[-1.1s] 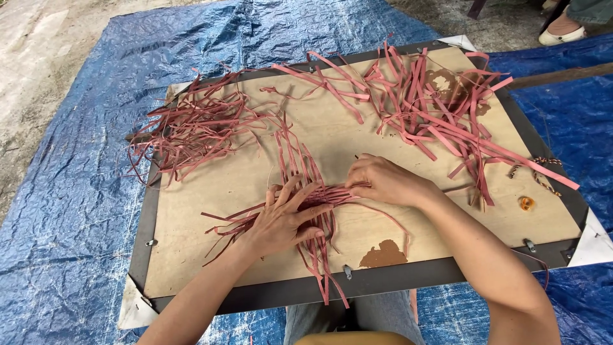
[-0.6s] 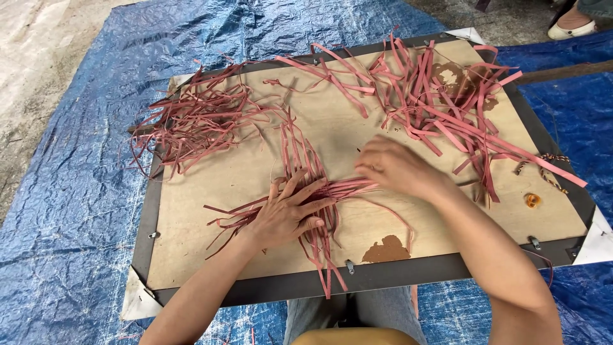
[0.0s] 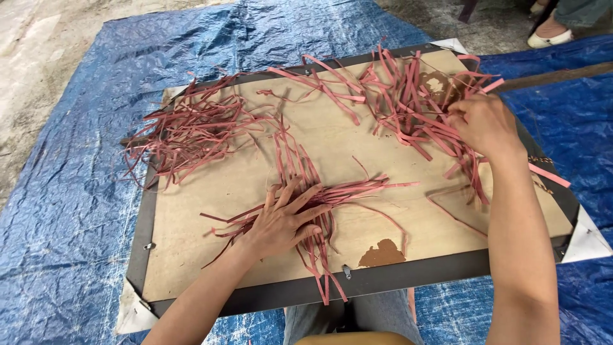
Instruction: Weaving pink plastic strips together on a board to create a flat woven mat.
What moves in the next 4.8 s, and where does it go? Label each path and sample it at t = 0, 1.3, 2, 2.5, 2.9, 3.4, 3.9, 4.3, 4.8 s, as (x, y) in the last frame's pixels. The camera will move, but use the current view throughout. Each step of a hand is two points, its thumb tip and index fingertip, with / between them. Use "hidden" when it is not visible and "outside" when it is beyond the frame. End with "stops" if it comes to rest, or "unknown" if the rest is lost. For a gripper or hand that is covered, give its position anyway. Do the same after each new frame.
short pink plastic strip: hidden hidden hidden hidden hidden hidden hidden (438, 109) (426, 112)
left hand: (320, 230)/(330, 205) (263, 211)/(276, 213) (259, 206)/(269, 209) (266, 201)/(265, 208) (266, 199)/(266, 208) (267, 201)/(268, 207) (264, 200)/(267, 208) (270, 201)/(268, 206) (272, 198)/(269, 206)
right hand: (448, 118)/(450, 111) (432, 118)/(432, 112) (437, 131)/(440, 123) (443, 131)/(440, 122) (442, 132)/(440, 126) (440, 130)/(441, 126) (452, 111)/(454, 108) (450, 114)/(439, 104) (432, 115)/(421, 106)

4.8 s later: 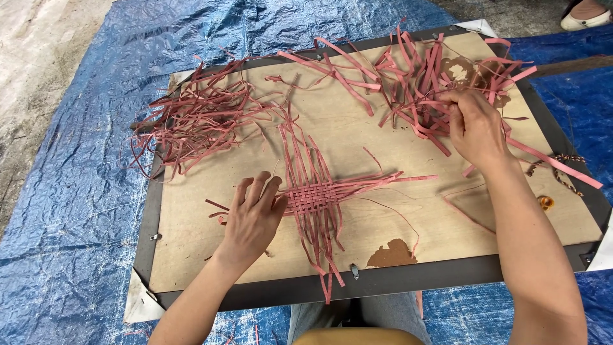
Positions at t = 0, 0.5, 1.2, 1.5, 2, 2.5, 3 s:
short pink plastic strip: (448, 103) (447, 116) (370, 182) (359, 184) (357, 184) (384, 172) (442, 113)
left hand: (279, 194)/(275, 203) (287, 197)/(287, 203) (295, 206)/(296, 214) (294, 209)/(296, 214) (295, 209)/(294, 217) (292, 206)/(295, 212) (281, 199)/(293, 200)
right hand: (455, 107)/(442, 97) (447, 106)/(442, 103) (348, 217)/(338, 213) (343, 211)/(326, 216) (339, 213)/(327, 218) (360, 193)/(334, 179) (443, 115)/(428, 107)

